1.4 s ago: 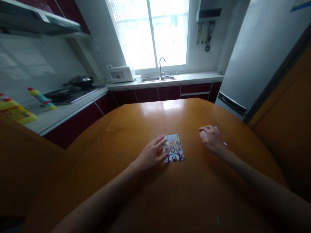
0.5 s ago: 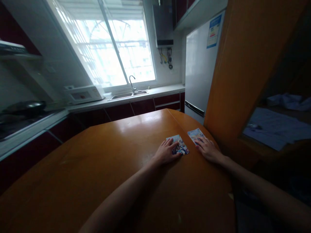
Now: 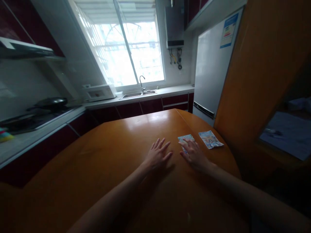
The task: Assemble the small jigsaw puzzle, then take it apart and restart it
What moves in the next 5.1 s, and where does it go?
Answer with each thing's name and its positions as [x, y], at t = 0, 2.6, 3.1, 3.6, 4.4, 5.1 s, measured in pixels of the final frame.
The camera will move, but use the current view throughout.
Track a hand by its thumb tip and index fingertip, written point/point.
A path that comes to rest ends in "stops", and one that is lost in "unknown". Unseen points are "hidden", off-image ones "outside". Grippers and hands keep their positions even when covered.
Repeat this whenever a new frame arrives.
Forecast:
small jigsaw puzzle: [188, 144] [197, 143] [197, 143] [197, 143] [181, 151] [132, 193]

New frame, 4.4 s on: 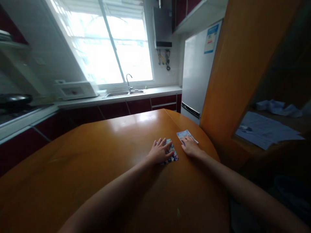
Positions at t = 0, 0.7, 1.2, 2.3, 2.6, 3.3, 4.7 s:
small jigsaw puzzle: [169, 151] [114, 202] [110, 197] [79, 202] [80, 200] [82, 201] [75, 203]
left hand: [174, 153]/[172, 142] [116, 194]/[117, 175] [110, 179]/[114, 177] [80, 183]/[89, 179] [74, 188]/[85, 177] [80, 198]/[83, 181] [74, 204]/[73, 199]
right hand: [182, 145]/[181, 141] [126, 181]/[126, 174] [116, 175]/[113, 176] [85, 178]/[83, 182] [92, 176]/[86, 176] [91, 191]/[96, 178] [92, 179]/[86, 184]

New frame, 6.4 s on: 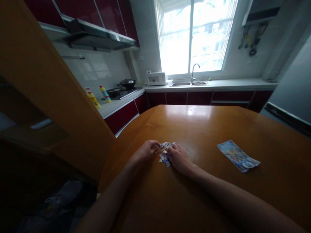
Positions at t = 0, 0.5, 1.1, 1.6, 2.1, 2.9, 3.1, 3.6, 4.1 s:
left hand: [158, 149]/[161, 149] [160, 147]/[163, 146] [169, 163]/[168, 155] [163, 147]/[164, 148] [161, 147]/[164, 144] [161, 147]/[164, 143] [162, 146]/[165, 144] [160, 146]/[161, 148] [156, 149]/[161, 151]
right hand: [168, 155]/[167, 154] [174, 143]/[171, 143] [178, 144]/[173, 144] [170, 156]/[167, 151] [165, 158]/[165, 151] [168, 151]/[166, 150] [167, 149]/[165, 148] [168, 149]/[167, 150] [163, 159]/[162, 159]

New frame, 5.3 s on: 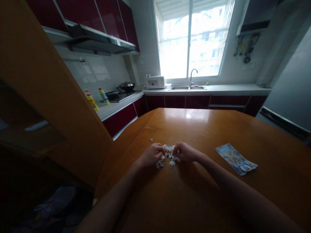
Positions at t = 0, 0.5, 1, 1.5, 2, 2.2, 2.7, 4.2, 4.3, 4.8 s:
left hand: [162, 153]/[166, 155] [169, 151]/[171, 150] [162, 147]/[168, 147] [161, 149]/[166, 149] [169, 152]/[171, 151] [166, 151]/[168, 148] [168, 152]/[171, 149] [160, 152]/[161, 149] [161, 157]/[162, 150] [161, 149]/[165, 149]
right hand: [178, 155]/[173, 156] [176, 148]/[173, 149] [177, 143]/[173, 142] [175, 148]/[172, 147] [177, 145]/[172, 145] [172, 150]/[169, 149] [172, 151]/[171, 151] [174, 153]/[173, 148] [173, 160]/[173, 152] [175, 147]/[170, 146]

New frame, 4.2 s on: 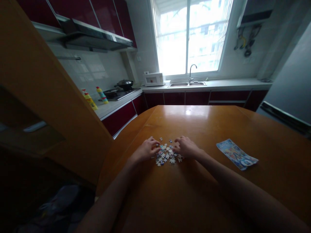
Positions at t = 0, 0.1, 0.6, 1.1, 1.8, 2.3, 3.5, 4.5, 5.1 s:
small jigsaw puzzle: [167, 154] [166, 153] [167, 155] [163, 155] [163, 158] [164, 157] [171, 169] stops
puzzle reference picture sheet: [237, 154] [237, 154] [237, 154] [237, 154] [237, 154] [237, 154] [231, 170] [147, 149] [147, 149]
left hand: [160, 149]/[161, 146] [161, 154]/[162, 148] [161, 147]/[164, 146] [160, 145]/[163, 144] [153, 141]/[155, 137] [155, 140]/[158, 139] [197, 165]/[196, 152] [197, 167]/[195, 151] [191, 158]/[189, 145]
right hand: [174, 150]/[173, 145] [173, 157]/[173, 150] [175, 144]/[170, 143] [174, 155]/[171, 157] [169, 145]/[164, 146] [167, 145]/[162, 146] [227, 158]/[229, 159] [218, 162]/[216, 148] [218, 174]/[215, 160]

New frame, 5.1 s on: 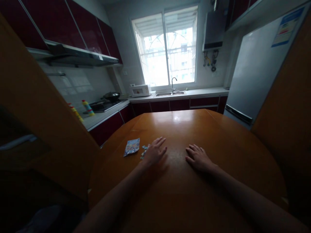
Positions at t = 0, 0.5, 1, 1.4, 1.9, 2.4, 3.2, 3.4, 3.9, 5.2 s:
small jigsaw puzzle: [145, 151] [159, 148] [196, 154] [186, 157] [183, 160] [179, 173] [185, 170] stops
puzzle reference picture sheet: [132, 147] [132, 147] [132, 147] [132, 147] [135, 145] [177, 144] [191, 144] [189, 145] hidden [212, 143]
left hand: [167, 148]/[166, 140] [162, 148]/[159, 144] [196, 151]/[194, 146] [176, 143]/[180, 139] [136, 146]/[137, 145] [178, 146]/[178, 144] [184, 153]/[187, 150] [178, 151]/[181, 152] [183, 158]/[185, 161] [174, 152]/[175, 155]
right hand: [186, 157]/[186, 149] [188, 150]/[187, 147] [197, 147]/[192, 147] [193, 151]/[188, 152] [181, 153]/[181, 146] [176, 175]/[173, 158] [187, 158]/[187, 163] [188, 153]/[185, 148] unknown

